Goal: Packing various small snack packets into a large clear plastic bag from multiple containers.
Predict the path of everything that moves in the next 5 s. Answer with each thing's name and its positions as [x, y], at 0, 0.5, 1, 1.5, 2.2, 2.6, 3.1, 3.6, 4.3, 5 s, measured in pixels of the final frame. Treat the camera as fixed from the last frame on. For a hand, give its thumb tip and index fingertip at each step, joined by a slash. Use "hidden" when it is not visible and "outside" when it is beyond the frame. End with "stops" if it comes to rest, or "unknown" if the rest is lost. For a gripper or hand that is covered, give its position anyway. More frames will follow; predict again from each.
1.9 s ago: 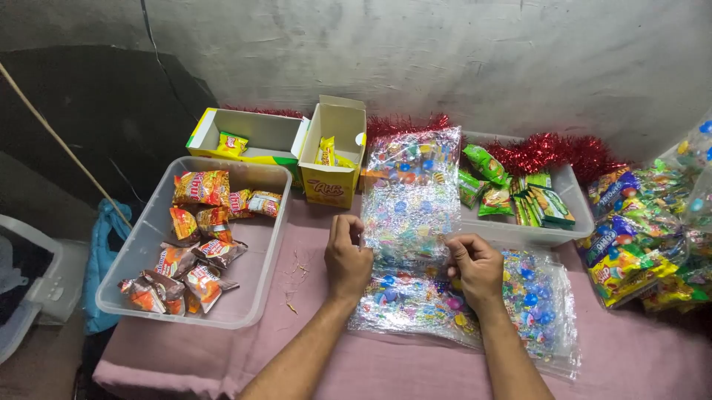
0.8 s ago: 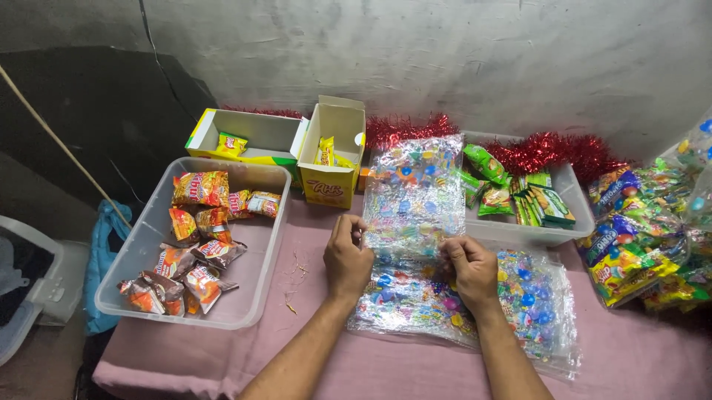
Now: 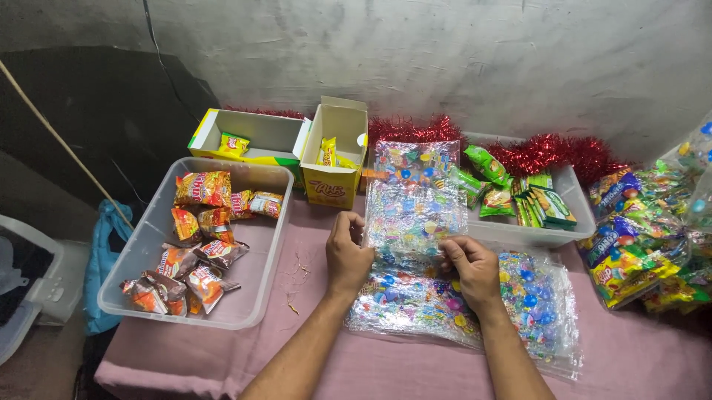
clear plastic bag with colorful balloon print: [416, 207] [418, 204] [414, 203] [409, 198] [421, 189] [420, 192] [416, 189] [419, 197] [424, 206] [425, 208]
right hand: [446, 241]/[437, 247] [457, 239]/[444, 241] [451, 243]/[439, 250] [453, 246]/[435, 242] [455, 251]/[437, 246] [450, 252]/[438, 250] [459, 248]/[436, 241] [450, 246]/[441, 257] [461, 237]/[441, 246] [453, 244]/[441, 253]

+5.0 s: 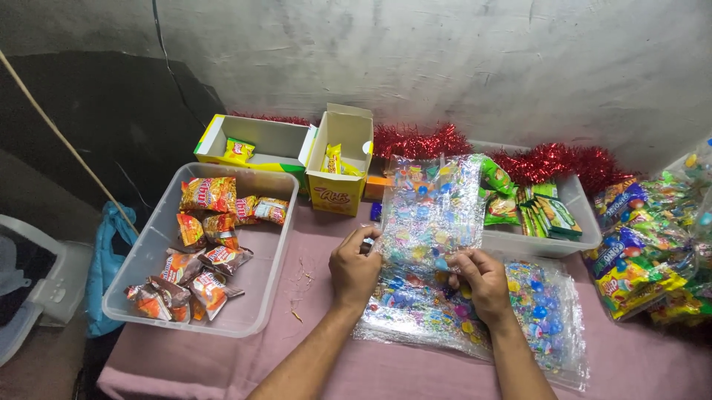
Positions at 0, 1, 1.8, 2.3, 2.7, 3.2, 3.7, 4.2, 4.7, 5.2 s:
left hand: [374, 253]/[380, 238] [367, 238]/[367, 234] [378, 247]/[383, 233] [373, 250]/[372, 239] [380, 246]/[380, 239] [376, 254]/[372, 235] [377, 247]/[378, 241] [377, 252]/[375, 239] [365, 247]/[368, 240] [365, 240]/[373, 241]

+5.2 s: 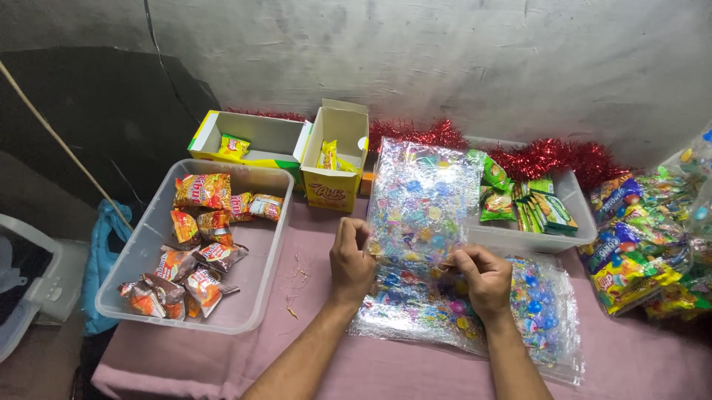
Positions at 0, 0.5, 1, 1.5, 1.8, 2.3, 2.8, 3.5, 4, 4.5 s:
clear plastic bag with colorful balloon print: [423, 207] [424, 215] [422, 216] [427, 217] [427, 216] [425, 219] [429, 220] [418, 218] [429, 220] [428, 224]
left hand: [361, 236]/[369, 237] [378, 239]/[380, 234] [372, 243]/[368, 235] [375, 243]/[371, 240] [379, 242]/[381, 231] [378, 248]/[373, 234] [374, 248]/[377, 232] [362, 246]/[362, 238] [375, 244]/[376, 234] [377, 246]/[371, 242]
right hand: [454, 249]/[447, 259] [459, 246]/[449, 250] [454, 247]/[448, 266] [453, 246]/[446, 260] [458, 247]/[445, 249] [458, 249]/[444, 244] [457, 248]/[447, 253] [451, 255]/[442, 241] [457, 251]/[450, 246] [447, 253]/[439, 253]

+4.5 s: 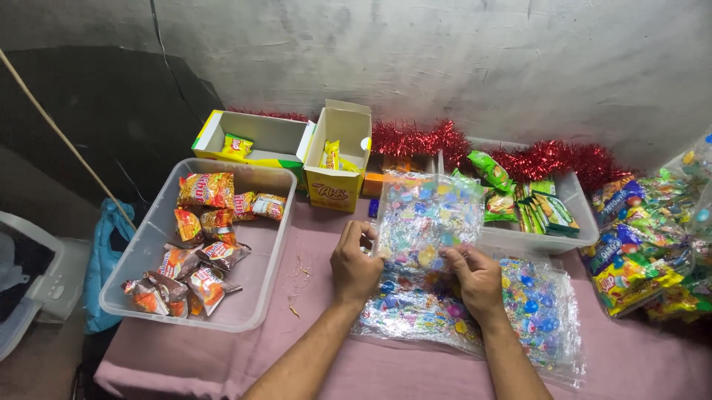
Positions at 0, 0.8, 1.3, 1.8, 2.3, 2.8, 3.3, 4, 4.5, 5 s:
clear plastic bag with colorful balloon print: [429, 223] [430, 212] [426, 209] [430, 217] [425, 211] [428, 215] [431, 216] [424, 212] [429, 215] [433, 218]
left hand: [378, 245]/[372, 240] [373, 236]/[373, 246] [379, 241]/[369, 231] [372, 241]/[371, 230] [367, 234]/[368, 229] [391, 243]/[366, 238] [381, 238]/[369, 231] [369, 243]/[374, 229] [371, 243]/[374, 229] [377, 246]/[381, 231]
right hand: [448, 252]/[440, 252] [449, 256]/[447, 253] [447, 255]/[446, 254] [450, 255]/[444, 252] [452, 254]/[448, 248] [459, 261]/[448, 247] [474, 259]/[460, 248] [465, 252]/[457, 239] [456, 253]/[446, 250] [465, 249]/[452, 242]

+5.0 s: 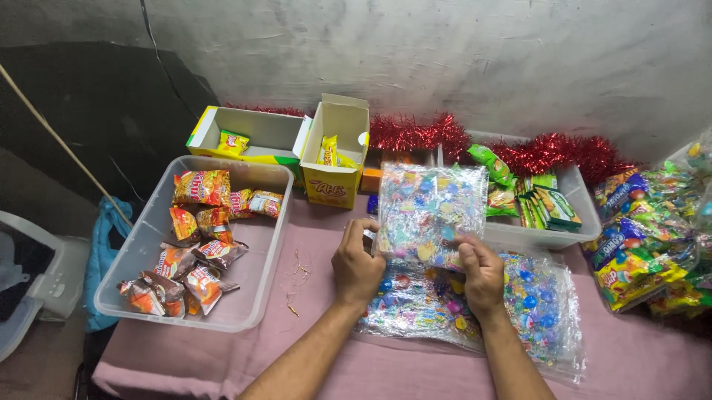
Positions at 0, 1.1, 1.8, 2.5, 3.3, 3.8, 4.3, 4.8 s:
clear plastic bag with colorful balloon print: [432, 216] [427, 213] [422, 218] [423, 231] [423, 244] [394, 250] [335, 272] [311, 272]
left hand: [375, 244]/[379, 229] [378, 240]/[379, 233] [367, 236]/[366, 222] [397, 288]/[377, 248] [355, 243]/[350, 238] [330, 235]/[331, 227] [284, 261]/[287, 256] [261, 260]/[263, 255]
right hand: [465, 246]/[452, 239] [445, 251]/[448, 235] [452, 264]/[454, 260] [473, 255]/[472, 248] [482, 230]/[480, 213] [418, 256]/[419, 225] [380, 251]/[380, 247] [352, 243]/[356, 251]

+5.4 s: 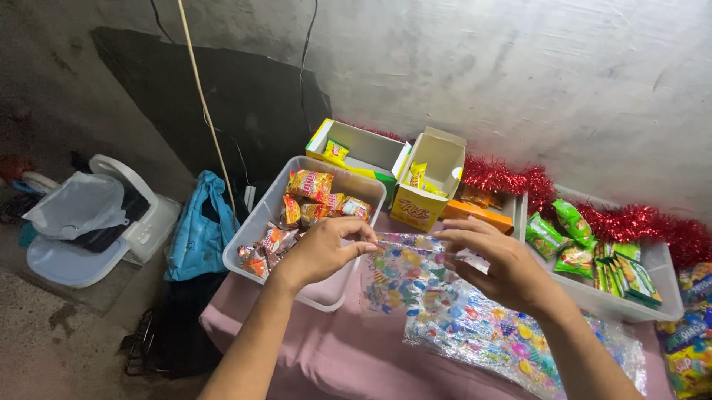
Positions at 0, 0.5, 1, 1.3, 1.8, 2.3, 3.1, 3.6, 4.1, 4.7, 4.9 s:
clear plastic bag with colorful balloon print: [408, 272] [408, 268] [394, 269] [396, 271] [397, 266] [401, 258] [410, 252] [414, 240] [432, 238] [435, 254] [432, 255]
brown and orange snack packet: hidden hidden [316, 252] [321, 244] [364, 200] [388, 228] [395, 241] [394, 249] [403, 252] [411, 271] [409, 272]
left hand: [372, 250]/[372, 249] [341, 221]/[344, 204] [328, 249]/[304, 215] [315, 246]/[309, 203] [349, 202]/[352, 158] [381, 226]/[398, 209] [386, 228]/[390, 229] [394, 219]/[390, 187] [418, 274]/[397, 232] [427, 274]/[406, 208] [411, 250]/[413, 221]
right hand: [452, 264]/[432, 241] [454, 259]/[437, 249] [431, 262]/[426, 252] [434, 260]/[423, 255] [435, 258]/[426, 251] [434, 250]/[428, 244] [437, 241]/[434, 239] [445, 237]/[447, 240] [471, 234]/[473, 240] [478, 246]/[478, 253] [473, 249]/[474, 252]

